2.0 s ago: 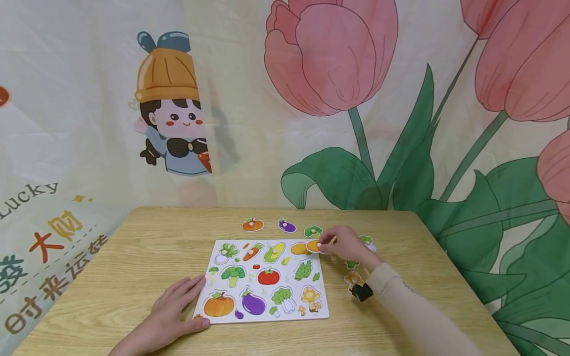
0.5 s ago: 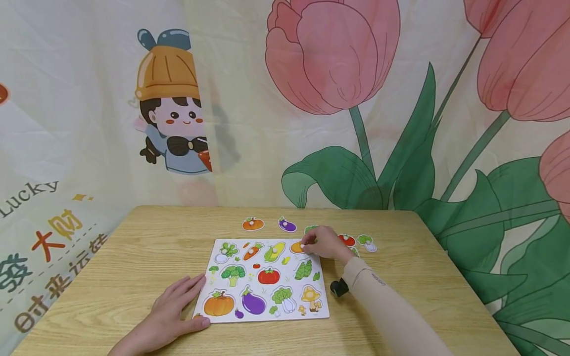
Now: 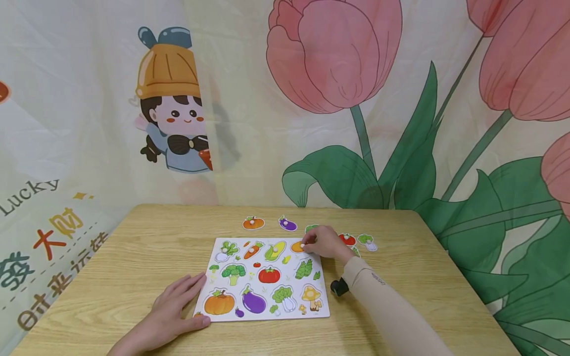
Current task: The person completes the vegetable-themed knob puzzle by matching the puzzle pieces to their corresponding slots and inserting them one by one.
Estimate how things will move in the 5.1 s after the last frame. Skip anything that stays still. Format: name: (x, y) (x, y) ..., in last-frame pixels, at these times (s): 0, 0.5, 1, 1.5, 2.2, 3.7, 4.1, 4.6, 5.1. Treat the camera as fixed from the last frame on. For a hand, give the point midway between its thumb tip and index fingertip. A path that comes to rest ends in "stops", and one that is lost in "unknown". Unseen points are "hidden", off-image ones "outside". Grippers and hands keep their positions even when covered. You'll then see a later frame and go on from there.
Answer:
green broccoli puzzle piece: (312, 229) (312, 229) (312, 229) (312, 229) (312, 229) (315, 230) (310, 229) (284, 240) (267, 258)
right hand: (288, 245) (287, 245) (288, 245) (305, 241) (319, 230) (300, 227) (294, 225) (270, 238) (254, 256)

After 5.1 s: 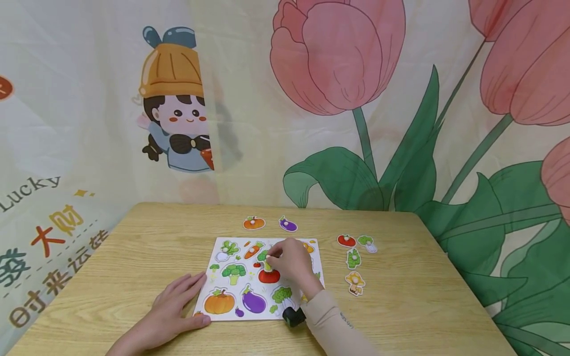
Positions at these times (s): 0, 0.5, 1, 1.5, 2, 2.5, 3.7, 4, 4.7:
green broccoli puzzle piece: (267, 258) (247, 269) (236, 273) stops
right hand: (254, 256) (237, 265) (225, 268) (222, 267) (219, 268) (219, 268) (228, 259) (257, 247) (321, 230)

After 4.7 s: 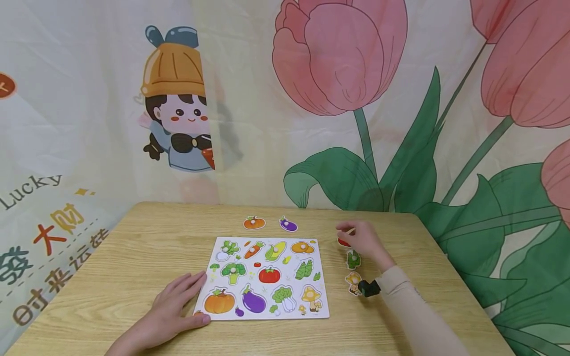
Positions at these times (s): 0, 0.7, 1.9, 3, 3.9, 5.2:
red tomato puzzle piece: (346, 241) (347, 241) (340, 240) (303, 267) (270, 274) (268, 276)
right hand: (322, 230) (330, 236) (324, 236) (287, 263) (258, 269) (254, 271)

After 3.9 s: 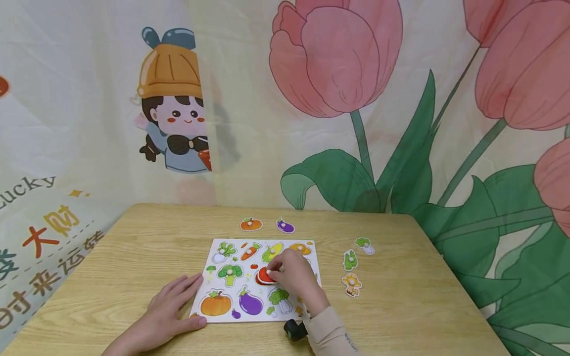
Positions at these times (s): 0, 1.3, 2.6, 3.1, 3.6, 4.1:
right hand: (255, 271) (251, 272) (292, 250) (327, 247) (335, 252) (336, 256)

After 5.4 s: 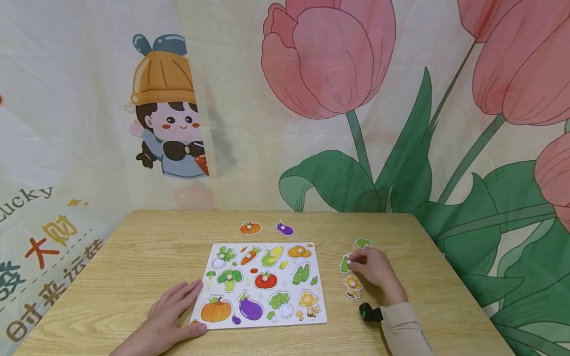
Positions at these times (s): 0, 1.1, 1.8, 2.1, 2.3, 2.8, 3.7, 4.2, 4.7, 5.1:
green pea pod puzzle piece: (347, 263) (331, 264) (312, 270) (306, 273) (303, 273) stops
right hand: (333, 260) (317, 261) (301, 266) (295, 268) (292, 267) (287, 267) (287, 270) (287, 270) (287, 270) (290, 267)

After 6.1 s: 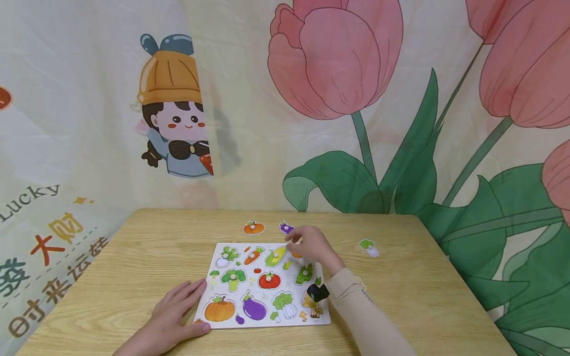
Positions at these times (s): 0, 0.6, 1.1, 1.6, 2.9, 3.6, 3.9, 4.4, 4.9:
orange pumpkin puzzle piece: (254, 228) (254, 228) (254, 228) (254, 229) (254, 243) (242, 288) (233, 300) (226, 308) (220, 310)
right hand: (272, 241) (247, 231) (242, 229) (238, 230) (241, 240) (231, 284) (221, 295) (214, 302) (208, 304)

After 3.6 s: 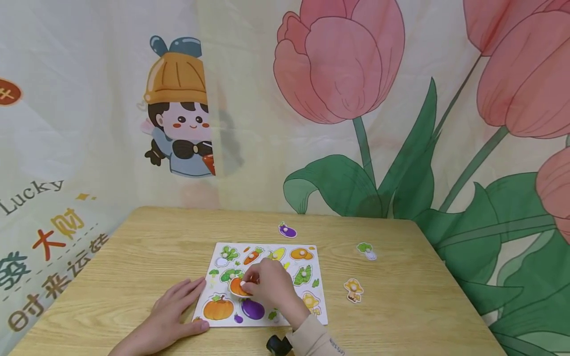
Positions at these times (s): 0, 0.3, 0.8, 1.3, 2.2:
orange pumpkin puzzle piece: (242, 287) (233, 298) (226, 306) (220, 308) (216, 309)
right hand: (231, 283) (221, 294) (213, 301) (207, 302) (203, 303)

